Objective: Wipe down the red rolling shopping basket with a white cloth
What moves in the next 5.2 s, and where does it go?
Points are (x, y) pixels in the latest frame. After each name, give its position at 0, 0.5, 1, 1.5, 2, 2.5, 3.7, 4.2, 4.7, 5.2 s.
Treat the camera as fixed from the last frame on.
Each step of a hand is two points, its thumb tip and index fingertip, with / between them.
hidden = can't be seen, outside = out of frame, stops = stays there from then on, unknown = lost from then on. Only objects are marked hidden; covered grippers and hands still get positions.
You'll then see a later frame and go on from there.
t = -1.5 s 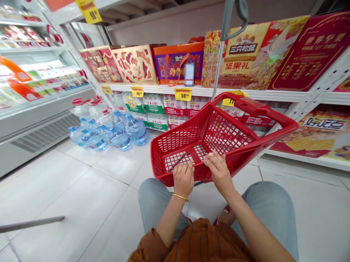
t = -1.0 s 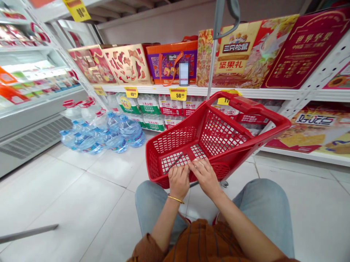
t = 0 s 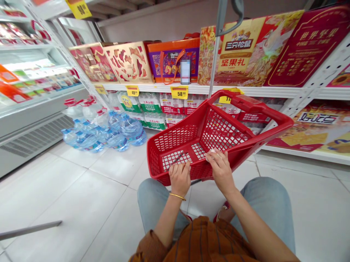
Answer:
white cloth: hidden hidden hidden hidden (212, 154) (226, 150) (227, 148) (203, 156) (208, 155) (214, 154)
left hand: (188, 168)/(190, 161) (189, 167)/(190, 162) (184, 168)/(185, 163) (200, 164)/(201, 154) (204, 165)/(203, 154) (201, 164)/(203, 158) (197, 164)/(199, 159) (196, 164)/(199, 158) (194, 164)/(197, 159) (193, 164)/(194, 157)
right hand: (210, 163)/(204, 155) (198, 168)/(192, 161) (207, 164)/(201, 156) (204, 165)/(200, 157) (210, 165)/(204, 157) (224, 159)/(219, 151) (224, 159)/(218, 151) (204, 166)/(199, 157) (217, 162)/(211, 154) (209, 166)/(202, 157)

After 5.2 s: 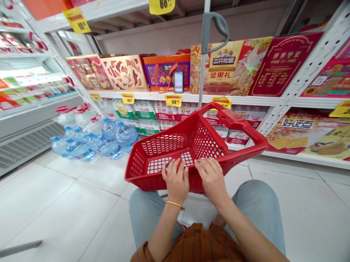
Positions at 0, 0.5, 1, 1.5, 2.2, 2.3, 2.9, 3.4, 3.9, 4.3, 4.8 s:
white cloth: (205, 158) (210, 156) (214, 154) (220, 154) (210, 156) (211, 156) (228, 154) (227, 155) (226, 155) (236, 152) (223, 155)
left hand: (185, 168)/(186, 162) (204, 167)/(203, 160) (202, 164)/(200, 162) (199, 163)/(198, 163) (195, 164)/(194, 165) (194, 164)/(194, 165) (191, 165)/(191, 165) (205, 163)/(205, 153) (217, 162)/(219, 158) (217, 163)/(218, 156) (214, 164)/(217, 157)
right hand: (200, 169)/(194, 161) (209, 168)/(203, 160) (213, 164)/(206, 158) (220, 166)/(213, 159) (210, 168)/(202, 160) (211, 169)/(202, 160) (232, 168)/(220, 157) (230, 169)/(218, 157) (230, 169)/(219, 158) (236, 166)/(227, 154) (223, 170)/(215, 158)

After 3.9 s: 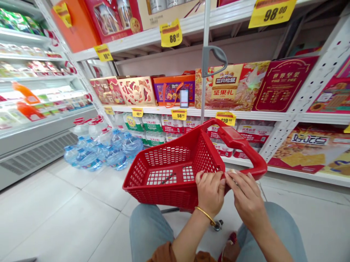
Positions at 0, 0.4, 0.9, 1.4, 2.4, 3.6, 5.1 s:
white cloth: (232, 172) (243, 169) (229, 172) (229, 170) (222, 166) (228, 162) (218, 178)
left hand: (223, 180)/(225, 175) (223, 181)/(224, 173) (220, 181)/(222, 174) (221, 181)/(222, 173) (216, 175)/(218, 170) (215, 174)/(217, 166) (206, 170)/(216, 160)
right hand: (237, 188)/(224, 175) (243, 184)/(233, 172) (229, 188)/(221, 175) (233, 186)/(221, 174) (226, 182)/(215, 169) (230, 178)/(219, 166) (206, 184)/(207, 175)

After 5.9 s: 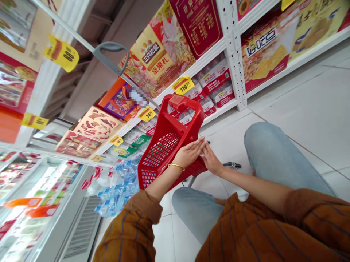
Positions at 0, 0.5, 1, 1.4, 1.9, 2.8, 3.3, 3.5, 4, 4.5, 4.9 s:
white cloth: (206, 143) (205, 146) (205, 150) (203, 147) hidden hidden hidden hidden (200, 159) (192, 156) (185, 158)
left hand: (197, 151)/(206, 143) (198, 148)/(202, 142) (200, 151)/(203, 145) (200, 151)/(203, 146) (197, 153)/(201, 148) (202, 156)/(205, 151) (201, 157)/(204, 153) (200, 158)/(200, 154) (200, 160)/(204, 155) (187, 149)/(191, 144) (186, 151)/(190, 146)
right hand: (203, 156)/(203, 147) (201, 156)/(201, 147) (205, 158)/(205, 150) (200, 157)/(204, 146) (199, 160)/(201, 151) stops

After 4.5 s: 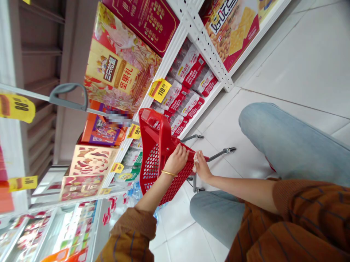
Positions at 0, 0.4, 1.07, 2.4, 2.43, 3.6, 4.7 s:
red rolling shopping basket: (161, 156) (161, 157) (160, 161) (152, 169) (152, 169) (154, 182) (156, 186)
white cloth: (196, 160) (189, 165) (188, 161) hidden hidden (167, 144) (173, 141)
left hand: (186, 157)/(189, 150) (186, 160)/(189, 153) (184, 160)/(188, 150) (174, 153)/(166, 138) (175, 152)/(166, 138) (178, 153)/(166, 145) (179, 152)/(171, 143)
right hand: (196, 160)/(196, 151) (190, 163)/(195, 152) (187, 163)/(191, 150) (175, 148)/(169, 142) (175, 147)/(169, 141) (169, 146)/(164, 145) (174, 141)/(170, 142)

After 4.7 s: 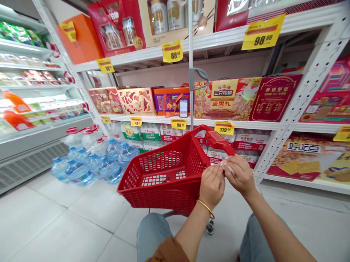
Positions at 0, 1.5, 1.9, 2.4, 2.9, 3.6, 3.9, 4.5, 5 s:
white cloth: (226, 167) (223, 183) (213, 189) (214, 188) (221, 171) (214, 184) (215, 183) (217, 182) (217, 179)
left hand: (222, 177)/(225, 167) (202, 189)/(207, 183) (197, 190)/(201, 185) (208, 194)/(214, 188) (210, 192)/(213, 187) (210, 192)/(215, 191) (211, 190)/(216, 190) (211, 192)/(215, 190) (209, 193)/(214, 190)
right hand: (225, 168)/(223, 165) (223, 181)/(219, 180) (214, 194)/(211, 183) (215, 192)/(212, 188) (223, 173)/(219, 171) (217, 192)/(213, 192) (218, 186)/(216, 188) (219, 187)/(217, 187) (221, 183)/(219, 185)

